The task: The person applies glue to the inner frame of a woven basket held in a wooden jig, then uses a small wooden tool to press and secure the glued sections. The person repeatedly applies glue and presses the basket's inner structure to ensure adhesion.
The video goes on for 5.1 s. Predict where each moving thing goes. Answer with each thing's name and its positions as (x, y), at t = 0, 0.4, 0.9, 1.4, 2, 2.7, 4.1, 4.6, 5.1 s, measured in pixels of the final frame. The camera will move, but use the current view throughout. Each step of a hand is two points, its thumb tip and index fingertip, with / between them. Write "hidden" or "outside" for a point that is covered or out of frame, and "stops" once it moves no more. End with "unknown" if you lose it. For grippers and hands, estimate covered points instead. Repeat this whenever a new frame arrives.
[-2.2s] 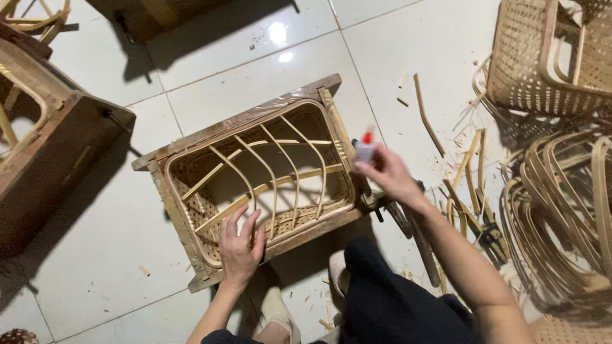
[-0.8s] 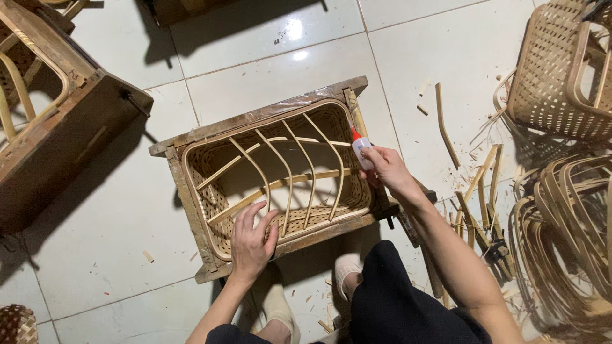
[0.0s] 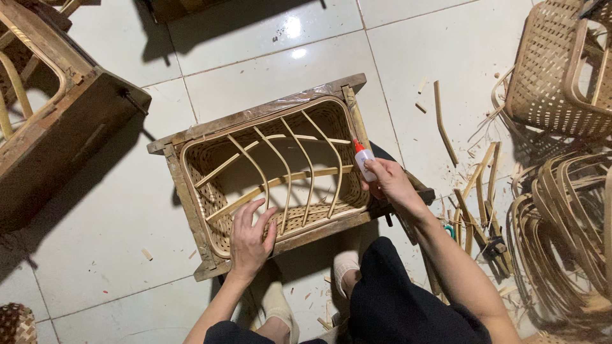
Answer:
small glue bottle with red nozzle: (364, 161) (370, 175) (373, 185) (375, 192) (381, 211) (386, 225) (355, 217) (352, 217) (332, 222)
left hand: (273, 224)/(272, 210) (273, 223)/(272, 209) (273, 224)/(272, 210) (273, 224)/(272, 210) (274, 223)/(273, 209) (271, 224)/(271, 210) (223, 220)/(211, 204) (222, 222)/(208, 205) (218, 223)/(197, 206)
right hand: (369, 160)/(363, 173) (375, 174)/(367, 187) (377, 184)/(369, 198) (380, 191)/(369, 203) (386, 211)/(372, 218) (388, 229)/(379, 231) (370, 222)/(352, 205) (374, 212)/(346, 206) (351, 224)/(327, 209)

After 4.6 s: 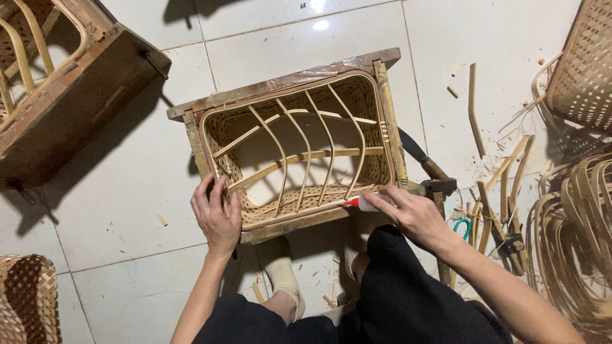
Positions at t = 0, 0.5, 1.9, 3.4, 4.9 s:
small glue bottle with red nozzle: (368, 203) (348, 206) (336, 208) (290, 216) (236, 227)
left hand: (235, 196)/(223, 178) (232, 196)/(212, 178) (227, 196)/(212, 179) (209, 198)/(195, 182) (203, 198)/(195, 188)
right hand: (392, 200)/(364, 191) (367, 210)/(344, 193) (358, 206)/(331, 194) (309, 216)/(286, 203) (241, 227)/(231, 237)

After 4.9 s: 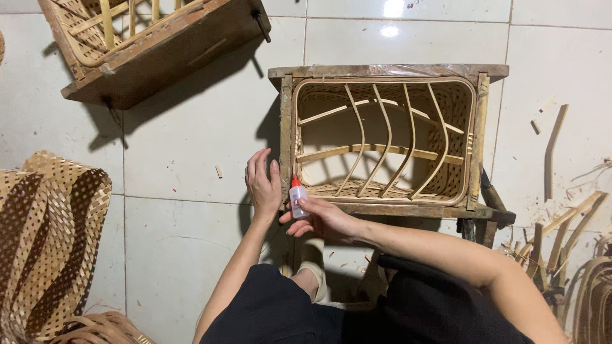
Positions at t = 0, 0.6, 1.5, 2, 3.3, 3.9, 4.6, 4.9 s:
small glue bottle with red nozzle: (297, 198) (298, 203) (298, 171) (299, 172) (300, 144) (300, 159) (369, 82) (380, 80)
left hand: (274, 162)/(268, 150) (274, 162)/(268, 152) (273, 162)/(268, 151) (274, 161)/(268, 151) (274, 162)/(268, 152) (274, 162)/(269, 151) (275, 161)/(270, 149) (325, 117)/(332, 89)
right hand: (303, 199)/(289, 206) (303, 201)/(290, 210) (303, 168)/(290, 180) (306, 168)/(291, 181) (305, 142)/(294, 154) (304, 155)/(291, 167) (372, 98)/(365, 67) (378, 95)/(380, 66)

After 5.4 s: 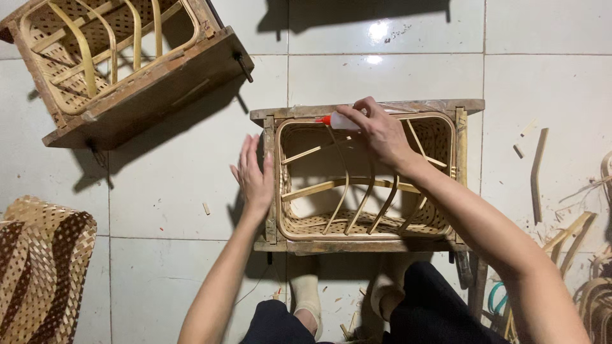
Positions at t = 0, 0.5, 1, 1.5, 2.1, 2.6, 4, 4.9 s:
small glue bottle with red nozzle: (342, 120) (337, 118) (340, 120) (356, 118) (372, 115) (374, 119) (405, 119) (423, 119)
left hand: (269, 154)/(255, 137) (269, 171)/(261, 158) stops
right hand: (356, 130)/(338, 108) (352, 123)/(334, 106) (358, 124)/(336, 104) (373, 119)/(350, 104) (388, 119)/(366, 103) (393, 122)/(370, 104) (413, 131)/(402, 107) (433, 128)/(420, 105)

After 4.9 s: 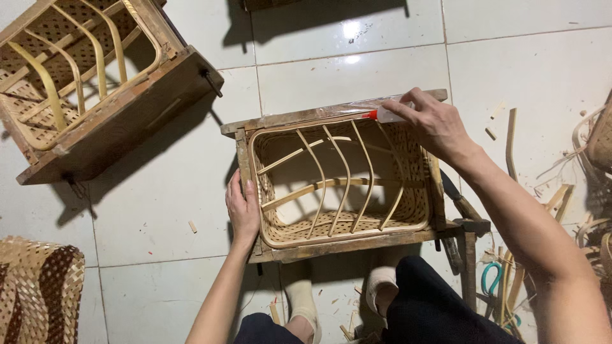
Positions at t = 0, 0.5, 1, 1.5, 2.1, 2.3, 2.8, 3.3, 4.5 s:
small glue bottle with red nozzle: (387, 114) (403, 108) (410, 108) (424, 106) (428, 106) (431, 104) (436, 103) (499, 124) (492, 157)
left hand: (248, 182)/(238, 171) (247, 182)/(237, 171) (247, 181)/(238, 170) (247, 181)/(238, 169) (247, 182)/(235, 171) (247, 182)/(235, 170) (246, 183)/(235, 172) (229, 189)/(233, 178) (241, 204)/(239, 195)
right hand: (398, 121)/(382, 101) (408, 115)/(395, 97) (415, 114)/(403, 98) (426, 113)/(416, 96) (429, 112)/(418, 95) (432, 112)/(424, 95) (438, 111)/(429, 94) (483, 136)/(499, 118) (441, 173)/(438, 159)

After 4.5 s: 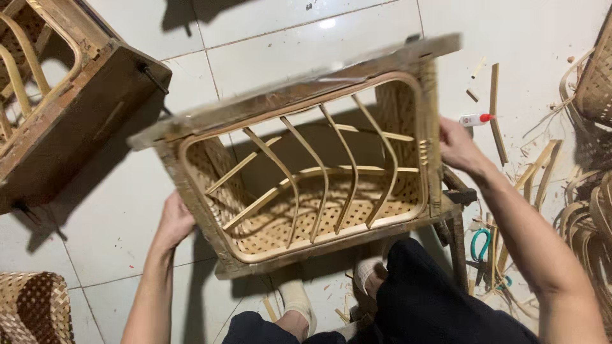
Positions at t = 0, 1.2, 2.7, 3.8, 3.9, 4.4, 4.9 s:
small glue bottle with red nozzle: (473, 119) (473, 119) (370, 193) (362, 197) (357, 197) (339, 201) (334, 202)
wooden jig holding a woven basket: (304, 162) (311, 176) (303, 165) stops
left hand: (208, 205)/(205, 194) (217, 202)/(209, 192) (338, 253)/(332, 217) (245, 208)/(245, 200) (248, 207)/(247, 198) (245, 200)/(248, 190) (242, 203)/(246, 193)
right hand: (421, 143)/(418, 127) (406, 151)/(406, 136) (384, 185)/(371, 177) (379, 189)/(366, 187) (372, 188)/(356, 185) (352, 196)/(340, 186) (348, 193)/(338, 190)

